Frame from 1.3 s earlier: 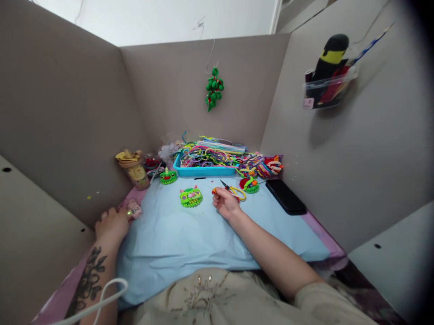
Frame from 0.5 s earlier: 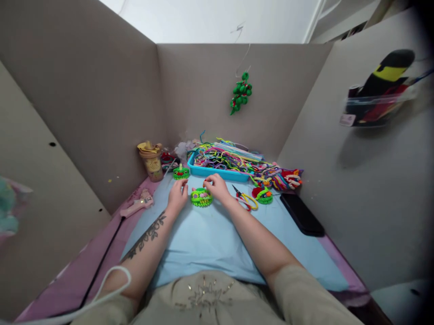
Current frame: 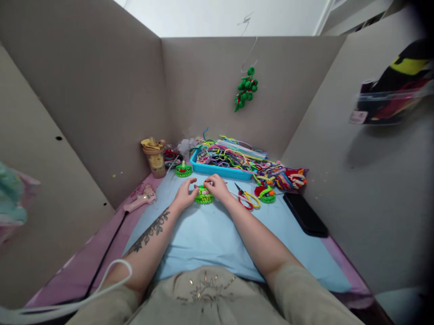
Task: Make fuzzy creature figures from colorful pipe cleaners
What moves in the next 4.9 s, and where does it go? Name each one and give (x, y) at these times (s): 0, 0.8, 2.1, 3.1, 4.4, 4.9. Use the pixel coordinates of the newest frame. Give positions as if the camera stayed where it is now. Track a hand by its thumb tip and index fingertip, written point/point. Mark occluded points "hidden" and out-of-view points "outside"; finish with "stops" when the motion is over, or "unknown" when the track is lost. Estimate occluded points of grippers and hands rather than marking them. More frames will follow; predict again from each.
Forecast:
left hand: (197, 188)/(197, 181) (190, 183)/(193, 179) (199, 190)/(200, 190) (199, 189)/(200, 189) (194, 187)/(197, 182) (196, 187)/(196, 181)
right hand: (206, 184)/(204, 185) (209, 179)/(207, 181) (204, 185)/(206, 188) (209, 178)/(207, 185) (215, 184)/(212, 183) (211, 189)/(210, 185)

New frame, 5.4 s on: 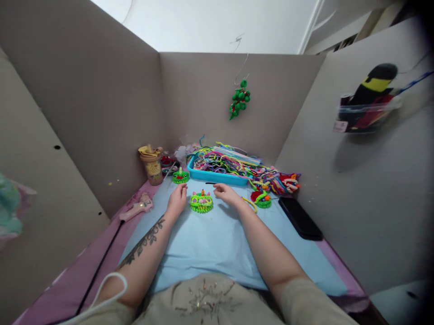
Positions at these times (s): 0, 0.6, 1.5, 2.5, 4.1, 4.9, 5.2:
green pipe cleaner creature with pink eyes: (201, 202) (202, 195) (208, 188) (280, 196) stops
bundle of pastel pipe cleaners: (235, 154) (235, 154) (235, 154) (235, 154) (235, 154) (234, 148) (233, 145)
left hand: (186, 189)/(188, 185) (191, 191)/(189, 184) (190, 191)/(187, 183) (192, 190)/(190, 184) (205, 206)/(210, 206) (202, 208)/(207, 210) (202, 210)/(206, 212)
right hand: (214, 195)/(212, 187) (207, 200)/(212, 180) (217, 186)/(214, 183) (303, 191)/(312, 184) (238, 152)/(236, 152) unknown

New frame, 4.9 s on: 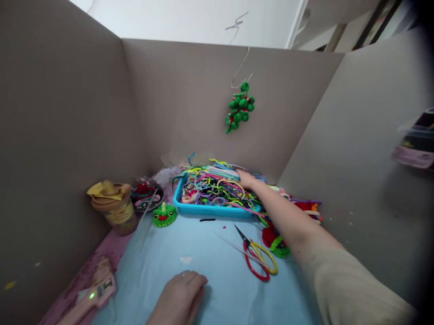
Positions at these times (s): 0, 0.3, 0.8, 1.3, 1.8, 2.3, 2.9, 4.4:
bundle of pastel pipe cleaners: (234, 170) (233, 167) (258, 162) (244, 171) (232, 185) (233, 153) (188, 223) (178, 259)
bundle of blue and purple pipe cleaners: hidden (237, 164) (279, 152) hidden hidden hidden (199, 210) (195, 272)
left hand: (200, 289)/(207, 289) (200, 290)/(206, 290) (201, 289)/(207, 291) (210, 271)/(213, 267) (202, 189)/(200, 190) (219, 201)/(210, 184) (171, 188)/(183, 180) (179, 231)/(179, 228)

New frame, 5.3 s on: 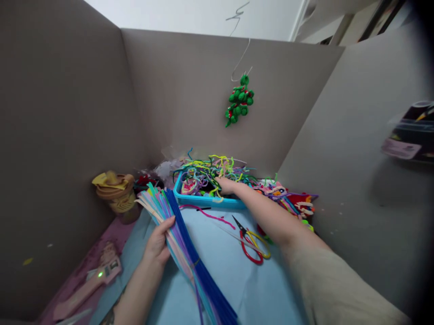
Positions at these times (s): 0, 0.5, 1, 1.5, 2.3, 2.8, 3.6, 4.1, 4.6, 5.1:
bundle of pastel pipe cleaners: (178, 246) (179, 250) (178, 251) (183, 249) (194, 232) (191, 218) (203, 213) stops
bundle of blue and purple pipe cleaners: (194, 258) (197, 259) (196, 258) (198, 258) (221, 187) (216, 190) stops
hot pink pipe cleaner: (212, 216) (212, 216) (202, 217) (211, 186) (202, 192) (196, 197) stops
left hand: (177, 221)/(178, 218) (177, 221)/(181, 214) (177, 222)/(178, 219) (180, 221)/(181, 218) (188, 209)/(186, 205) (185, 211)/(184, 203) (159, 208)/(157, 205) (166, 210)/(166, 214) (162, 211)/(155, 204) (158, 209)/(164, 205)
right hand: (221, 189)/(215, 178) (227, 182)/(223, 179) (220, 216)/(217, 214) (223, 188)/(222, 189) (222, 196)/(220, 190) (197, 235)/(192, 211) (224, 221)/(214, 208) (221, 217)/(212, 207) stops

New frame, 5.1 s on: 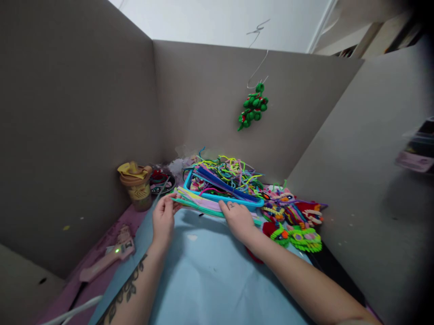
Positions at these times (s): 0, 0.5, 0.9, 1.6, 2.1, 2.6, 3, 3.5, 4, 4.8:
bundle of pastel pipe cleaners: (214, 207) (225, 203) (245, 166) (232, 186) stops
mint green pipe cleaner: hidden (196, 202) (179, 184) (221, 212) (201, 223) (201, 226) (209, 227) (214, 242) (218, 261) (220, 273)
left hand: (172, 197)/(177, 196) (159, 195)/(161, 192) (131, 190)/(137, 192) (173, 200)/(179, 202) (197, 216)/(200, 218) (196, 218)/(197, 212) (195, 217)/(196, 212) (200, 222)/(201, 214) (209, 230)/(210, 225) (218, 246)/(218, 243)
right hand: (227, 212)/(220, 203) (240, 209)/(232, 198) (251, 181)/(253, 166) (242, 230)/(236, 224) (229, 236)/(226, 228) (232, 229)/(229, 227) (238, 226)/(236, 225) (242, 225)/(240, 224) (236, 229)/(234, 226) (223, 243)/(219, 246)

